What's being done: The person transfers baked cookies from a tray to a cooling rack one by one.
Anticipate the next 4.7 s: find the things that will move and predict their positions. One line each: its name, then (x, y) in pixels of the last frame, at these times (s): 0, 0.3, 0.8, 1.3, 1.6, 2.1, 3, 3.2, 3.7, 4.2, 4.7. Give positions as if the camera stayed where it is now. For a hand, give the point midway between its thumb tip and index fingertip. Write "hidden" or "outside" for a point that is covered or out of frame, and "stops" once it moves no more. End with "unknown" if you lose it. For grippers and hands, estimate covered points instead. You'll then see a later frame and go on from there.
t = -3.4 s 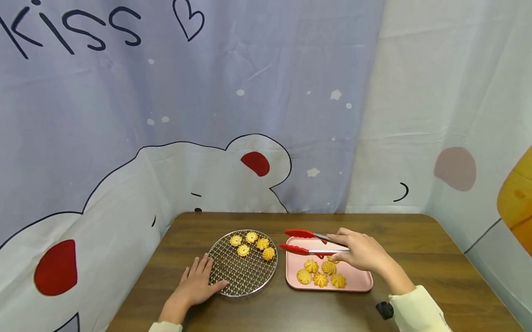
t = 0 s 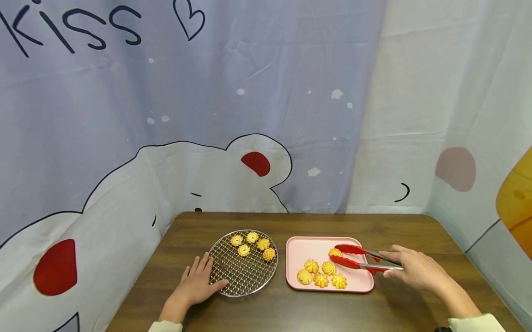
red-tipped metal tongs: (368, 267) (367, 265) (365, 263) (360, 263) (356, 263) (346, 264) (320, 263) (316, 263) (303, 265) (291, 263) (283, 262)
golden swirl cookie: (335, 254) (334, 252) (331, 250) (326, 249) (322, 250) (311, 251) (286, 253) (281, 254) (270, 256) (259, 256) (254, 258)
right hand: (376, 263) (375, 262) (373, 261) (367, 260) (363, 259) (352, 259) (328, 257) (323, 257) (311, 259) (299, 256) (290, 256)

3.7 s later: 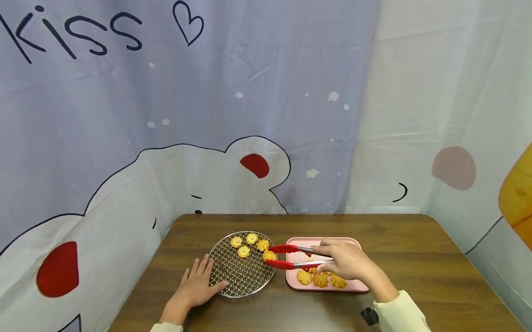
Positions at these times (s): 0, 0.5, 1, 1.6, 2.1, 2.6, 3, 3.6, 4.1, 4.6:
red-tipped metal tongs: (303, 265) (291, 263) (283, 263) (279, 263) (282, 261) (302, 254) (316, 256) (337, 261) (350, 268) (360, 274)
golden swirl cookie: (269, 256) (259, 256) (254, 258) (251, 261) stops
right hand: (310, 259) (298, 257) (289, 257) (285, 257) (288, 253) (308, 248) (320, 250) (343, 256) (356, 262) (365, 269)

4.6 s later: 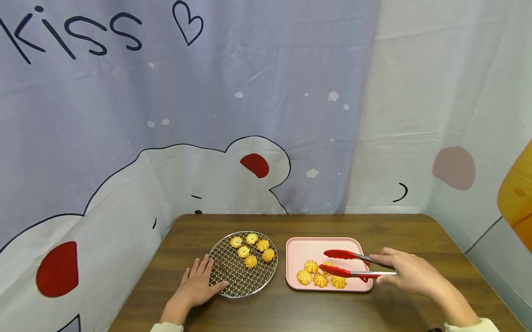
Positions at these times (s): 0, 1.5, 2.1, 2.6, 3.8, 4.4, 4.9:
red-tipped metal tongs: (360, 274) (359, 273) (359, 269) (353, 266) (326, 263) (312, 265) (301, 267)
golden swirl cookie: (327, 266) (328, 266) (327, 261) (321, 256) (292, 256) (279, 258) (269, 262)
right hand: (365, 269) (365, 269) (366, 265) (360, 262) (332, 258) (317, 259) (308, 260)

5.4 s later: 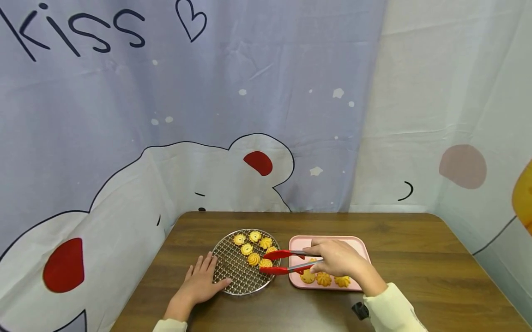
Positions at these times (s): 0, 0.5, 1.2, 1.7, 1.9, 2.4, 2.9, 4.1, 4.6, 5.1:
red-tipped metal tongs: (297, 267) (296, 270) (302, 269) (322, 265) (329, 266) (348, 270) (361, 274) (379, 288) (379, 287) (375, 284)
right hand: (303, 261) (302, 262) (310, 262) (328, 259) (336, 259) (354, 264) (367, 269) (387, 283) (386, 283) (382, 280)

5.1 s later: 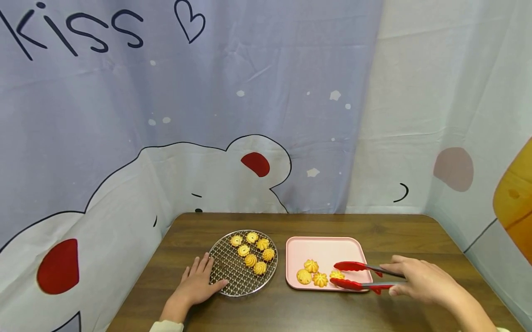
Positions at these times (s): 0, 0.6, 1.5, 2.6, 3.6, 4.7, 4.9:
red-tipped metal tongs: (371, 285) (368, 284) (350, 275) (302, 260) (263, 253) (246, 255) (246, 255)
golden swirl cookie: (337, 275) (337, 275) (317, 267) (270, 255) (237, 248) (222, 249) (224, 251)
right hand: (378, 281) (377, 280) (357, 269) (309, 254) (270, 246) (252, 248) (252, 248)

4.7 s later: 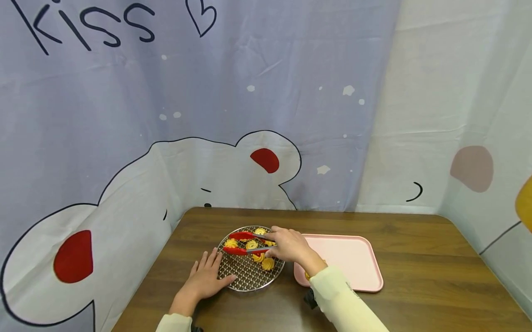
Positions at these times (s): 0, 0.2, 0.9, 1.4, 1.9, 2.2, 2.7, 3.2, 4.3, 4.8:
red-tipped metal tongs: (254, 251) (254, 251) (275, 252) (293, 255) (312, 260) (324, 263) (341, 269) (358, 280) (364, 284) (364, 281)
right hand: (260, 244) (260, 244) (282, 244) (298, 247) (319, 253) (331, 256) (349, 263) (364, 273) (370, 278) (371, 276)

